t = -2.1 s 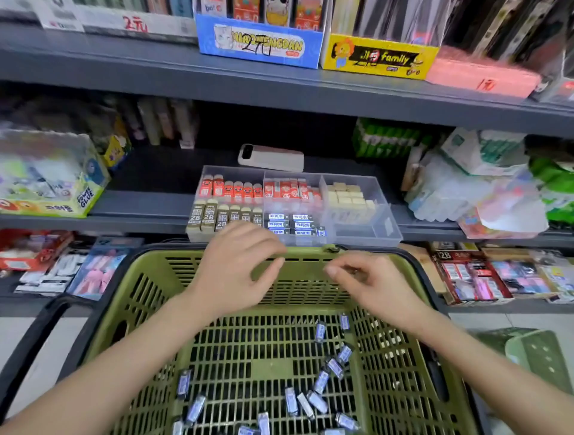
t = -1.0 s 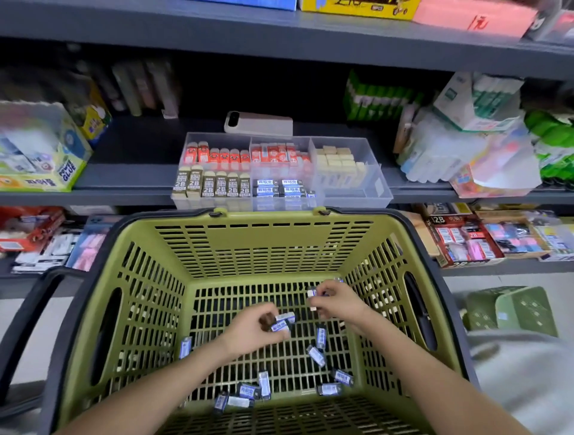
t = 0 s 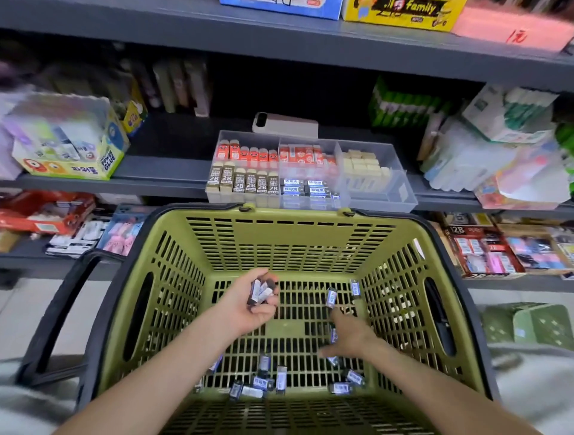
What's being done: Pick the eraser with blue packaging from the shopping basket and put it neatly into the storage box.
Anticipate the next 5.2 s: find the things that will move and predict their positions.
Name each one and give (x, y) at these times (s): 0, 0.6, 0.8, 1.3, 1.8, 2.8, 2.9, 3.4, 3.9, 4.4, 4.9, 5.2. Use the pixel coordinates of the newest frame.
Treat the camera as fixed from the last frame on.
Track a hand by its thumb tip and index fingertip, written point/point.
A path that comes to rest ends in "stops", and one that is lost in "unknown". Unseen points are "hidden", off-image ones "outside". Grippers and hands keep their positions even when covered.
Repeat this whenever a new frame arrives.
first bunch of blue erasers: (261, 291) (268, 316) (271, 313) (269, 310) (279, 306) (237, 203) (232, 196) (233, 184) (243, 179) (236, 188) (244, 188) (252, 187)
blue-wrapped eraser: (355, 289) (355, 289) (355, 289) (352, 284) (313, 279) (311, 170) (307, 168) hidden hidden hidden hidden hidden
blue-wrapped eraser: hidden hidden hidden hidden hidden hidden hidden hidden (256, 161) (297, 181) hidden hidden
left hand: (271, 275)/(275, 283) (281, 281)/(293, 301) (285, 285)/(294, 304) (286, 286)/(291, 302) (302, 273)/(307, 292) (240, 170)/(260, 191) (233, 161)/(253, 182) (234, 154)/(256, 171) (244, 148)/(270, 162) (239, 150)/(266, 166) (245, 146)/(272, 168) (249, 137)/(279, 163)
right hand: (317, 355)/(328, 315) (272, 313)/(276, 284) (279, 287)/(283, 273) (323, 290)/(345, 286) (300, 279)/(306, 275) (308, 170)/(314, 178) (304, 165)/(309, 174) (288, 196)/(285, 197) (279, 160)/(281, 170) (298, 187)/(301, 179) (278, 170)/(276, 174) (249, 182)/(251, 170)

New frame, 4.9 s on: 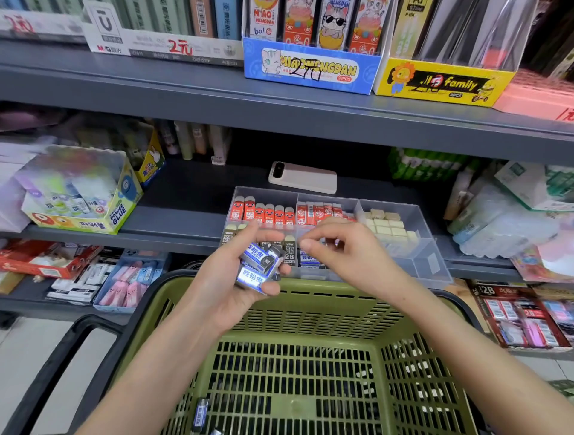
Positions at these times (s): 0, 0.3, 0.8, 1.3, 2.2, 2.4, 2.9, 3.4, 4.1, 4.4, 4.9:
first bunch of blue erasers: (257, 266) (266, 267) (235, 255) (256, 259) (247, 268) (243, 265) (252, 264) (261, 260) (254, 277) (263, 277) (284, 270)
blue-wrapped eraser: hidden (272, 254) (314, 245) hidden hidden hidden hidden hidden hidden hidden hidden
blue-wrapped eraser: hidden hidden hidden (267, 254) (323, 240) (312, 239) stops
blue-wrapped eraser: hidden hidden hidden hidden hidden hidden (251, 273) (263, 264) (338, 263) (336, 265) hidden
blue-wrapped eraser: hidden hidden hidden hidden hidden hidden hidden hidden (267, 271) (275, 271) (296, 259)
left hand: (262, 221)/(290, 242) (267, 214)/(298, 237) (223, 202)/(265, 228) (251, 205)/(283, 229) (247, 224)/(274, 242) (243, 225)/(269, 241) (256, 225)/(280, 241) (274, 232)/(280, 230) (267, 254)/(287, 247) (270, 258)/(289, 249) (296, 257)/(311, 238)
right hand: (297, 243)/(294, 246) (264, 264)/(267, 247) (320, 243)/(318, 236) (299, 233)/(288, 238) (322, 231)/(329, 237) (315, 229)/(328, 228) (330, 231)/(333, 251) (270, 269)/(271, 249) (341, 263)/(335, 254) (340, 259)/(355, 270) (291, 272)/(299, 272)

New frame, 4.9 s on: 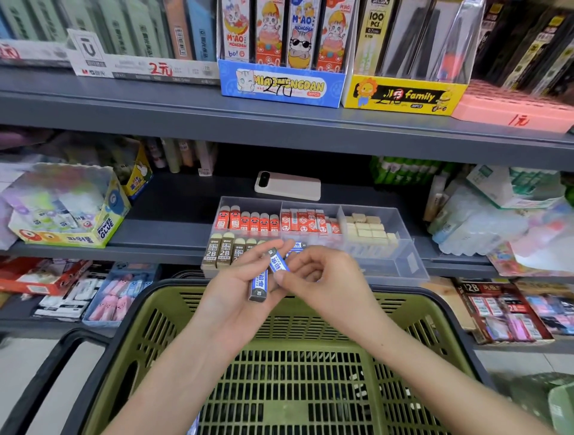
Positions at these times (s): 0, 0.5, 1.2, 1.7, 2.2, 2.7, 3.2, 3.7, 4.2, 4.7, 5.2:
blue-wrapped eraser: (277, 263) (303, 245) (319, 260) (321, 261) hidden hidden hidden hidden hidden hidden hidden
blue-wrapped eraser: hidden (268, 261) (270, 284) (273, 264) (308, 245) (321, 254) (321, 261) hidden hidden hidden hidden
blue-wrapped eraser: hidden hidden hidden hidden hidden hidden outside outside outside (239, 424) (184, 413)
left hand: (276, 261)/(291, 243) (292, 247)/(292, 259) (284, 282)/(287, 260) (276, 276)/(280, 242) (300, 243)/(295, 234) (286, 294)/(280, 274) (252, 303)/(252, 285) (184, 375)/(186, 350) (185, 365)/(192, 340) (206, 368)/(213, 362) (205, 392)/(217, 392)
right hand: (273, 276)/(281, 275) (299, 248)/(291, 256) (309, 266)/(317, 251) (324, 247)/(315, 253) (304, 254)/(302, 242) (323, 249)/(316, 242) (292, 326)/(292, 317) outside outside (230, 432)/(223, 413) outside

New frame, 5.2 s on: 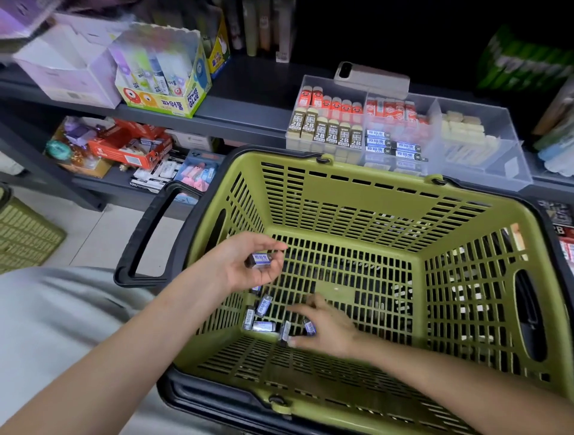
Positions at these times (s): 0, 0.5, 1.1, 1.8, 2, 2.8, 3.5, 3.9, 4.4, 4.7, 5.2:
second bunch of blue erasers: hidden hidden hidden (258, 240) (242, 224) (253, 234) (279, 245) (299, 247) (293, 243) (297, 247) (305, 217)
blue-wrapped eraser: (309, 328) (316, 310) (320, 273) hidden hidden hidden hidden hidden hidden hidden hidden
blue-wrapped eraser: hidden hidden hidden hidden hidden hidden (342, 300) (342, 300) (342, 300) (344, 298) (419, 187)
blue-wrapped eraser: hidden hidden hidden hidden hidden hidden (336, 263) (342, 258) (344, 299) (345, 314) (406, 222)
left hand: (278, 248)/(288, 251) (274, 234)/(284, 235) (278, 243)/(290, 251) (274, 217)/(295, 239) (250, 199)/(276, 203) (261, 207)/(283, 215) (287, 215)/(305, 233) (316, 216)/(332, 232) (316, 220)/(323, 233) (322, 227)/(328, 240) (330, 194)/(336, 208)
right hand: (287, 338)/(284, 302) (312, 314)/(305, 302) (311, 280)/(308, 257) (295, 230)/(287, 221) (254, 290)/(259, 272) (292, 274)/(297, 263) (315, 231)/(316, 210) (335, 202)/(326, 202) (334, 266)/(340, 261) (330, 302)/(341, 295) (384, 197)/(382, 204)

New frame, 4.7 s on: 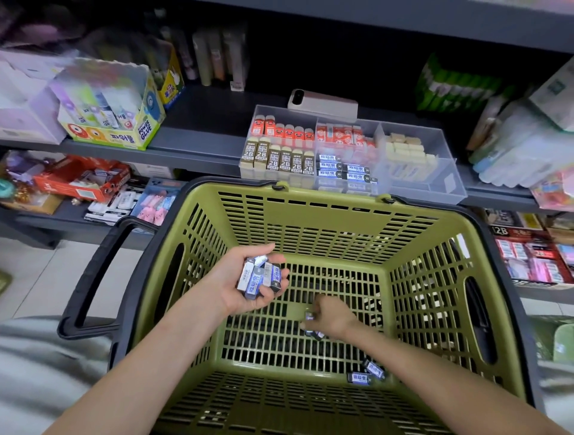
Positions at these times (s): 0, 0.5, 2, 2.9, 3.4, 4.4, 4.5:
second bunch of blue erasers: (258, 275) (261, 247) (273, 178) (276, 172) (260, 170) (275, 179) (271, 180)
blue-wrapped eraser: (310, 321) (350, 221) (355, 129) hidden hidden hidden hidden
blue-wrapped eraser: (318, 334) (359, 242) hidden (340, 156) hidden hidden hidden
blue-wrapped eraser: hidden hidden hidden (298, 168) (344, 131) hidden hidden
blue-wrapped eraser: hidden hidden hidden hidden (274, 165) (292, 177) (302, 169)
left hand: (282, 253)/(288, 266) (284, 221)/(291, 235) (293, 149)/(302, 161) (291, 133)/(317, 143) (277, 140)/(306, 150) (292, 149)/(320, 163) (291, 150)/(315, 167)
right hand: (302, 324)/(313, 315) (335, 221)/(336, 227) (363, 153)/(356, 149) (308, 149)/(301, 149) (334, 136)/(348, 126) (293, 175)/(285, 161) (303, 172)/(304, 160)

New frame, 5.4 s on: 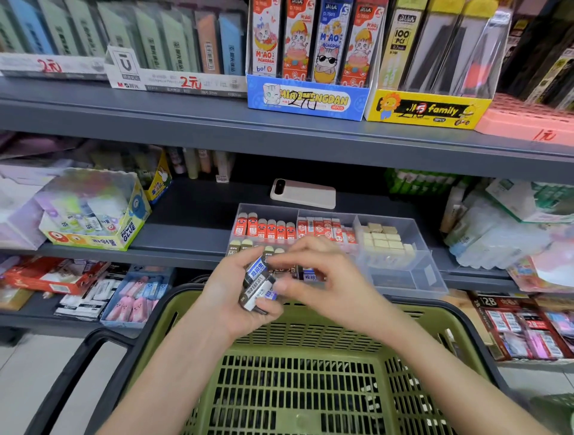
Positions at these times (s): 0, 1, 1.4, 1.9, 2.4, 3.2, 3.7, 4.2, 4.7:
second bunch of blue erasers: (257, 285) (250, 277) (262, 280) (309, 298) (293, 302) (279, 300) (277, 300) (275, 296) (278, 290)
blue-wrapped eraser: (255, 292) (321, 246) (312, 248) stops
blue-wrapped eraser: hidden hidden hidden (315, 279) (359, 277) (356, 273) (355, 271) (358, 256) (359, 278)
left hand: (270, 247)/(289, 266) (261, 246)/(281, 264) (267, 238)/(300, 258) (310, 233)/(339, 278) (303, 245)/(328, 279) (287, 246)/(314, 276) (286, 250)/(312, 278) (286, 249)/(309, 273) (291, 252)/(311, 271)
right hand: (272, 284)/(263, 264) (328, 248)/(319, 238) (319, 238)/(314, 230) (318, 285)/(311, 274) (360, 255)/(367, 264) (350, 260)/(349, 250) (346, 273)/(357, 251) (357, 253)/(353, 245) (351, 260)/(348, 259)

